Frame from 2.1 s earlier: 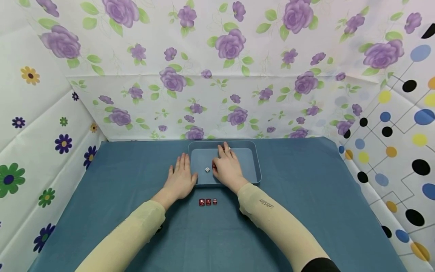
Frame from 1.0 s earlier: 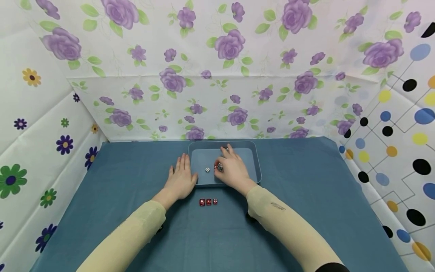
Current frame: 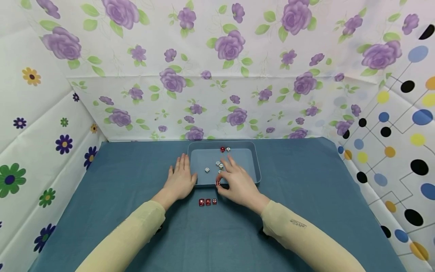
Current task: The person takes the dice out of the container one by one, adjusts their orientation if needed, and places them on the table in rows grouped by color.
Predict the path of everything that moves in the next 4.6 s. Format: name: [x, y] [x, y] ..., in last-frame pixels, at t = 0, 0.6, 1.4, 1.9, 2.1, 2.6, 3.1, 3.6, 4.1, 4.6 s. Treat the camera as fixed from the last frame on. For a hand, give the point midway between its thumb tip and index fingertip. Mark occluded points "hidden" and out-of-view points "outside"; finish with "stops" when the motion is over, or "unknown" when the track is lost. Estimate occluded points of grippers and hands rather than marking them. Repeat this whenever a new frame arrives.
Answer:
small red die: [218, 184] [221, 195] [221, 200] stops
right hand: [215, 183] [218, 195] [217, 200] [218, 200] [217, 200] [217, 200] [218, 200] [220, 195] [225, 180] [229, 163]

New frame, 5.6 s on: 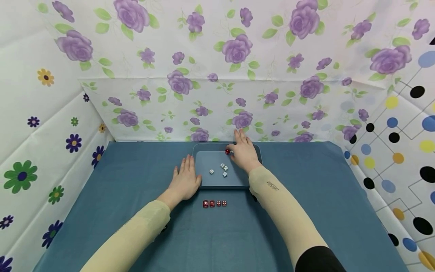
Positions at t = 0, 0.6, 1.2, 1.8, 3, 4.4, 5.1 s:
red die: [228, 151] [228, 152] [229, 153] [228, 153] [231, 160] [233, 183] [232, 198]
right hand: [226, 152] [226, 152] [226, 154] [226, 155] [228, 162] [230, 184] [229, 199]

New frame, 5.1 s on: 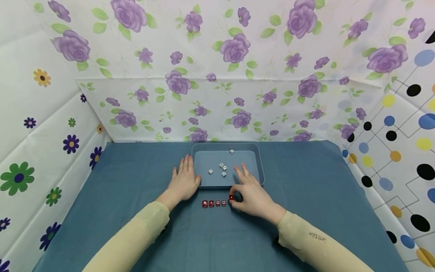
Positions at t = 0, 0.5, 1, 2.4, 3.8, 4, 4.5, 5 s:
right hand: [228, 198] [227, 202] [226, 202] [227, 202] [210, 171] stops

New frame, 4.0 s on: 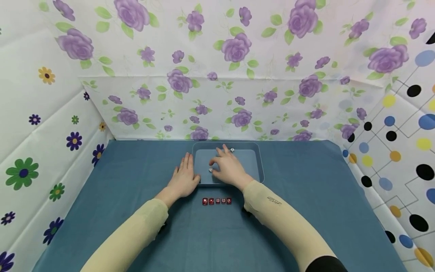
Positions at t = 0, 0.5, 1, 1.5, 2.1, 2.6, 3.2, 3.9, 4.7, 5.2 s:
white die: [211, 170] [211, 170] [211, 170] [211, 170] [211, 170] [211, 170] [214, 170] [217, 179] [207, 208] [205, 211]
right hand: [209, 168] [209, 167] [209, 167] [208, 167] [208, 168] [208, 169] [211, 170] [214, 181] [204, 206] [203, 210]

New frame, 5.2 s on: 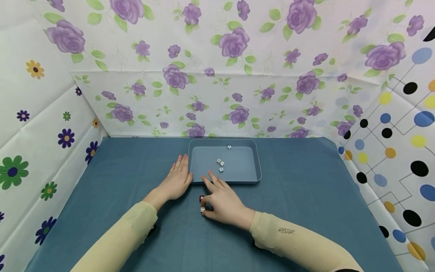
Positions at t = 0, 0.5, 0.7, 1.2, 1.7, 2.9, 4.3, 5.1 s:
right hand: [200, 208] [199, 208] [200, 207] [200, 207] [199, 204] [222, 168] stops

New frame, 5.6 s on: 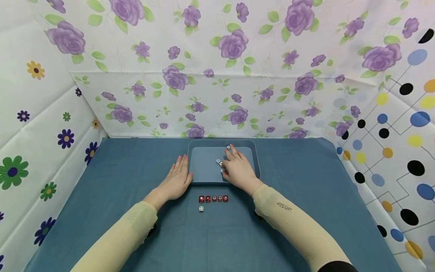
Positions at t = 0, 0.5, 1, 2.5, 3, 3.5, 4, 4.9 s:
white die: [222, 170] [222, 170] [220, 170] [212, 199] [209, 207] stops
right hand: [221, 170] [220, 169] [219, 170] [211, 197] [207, 205] unknown

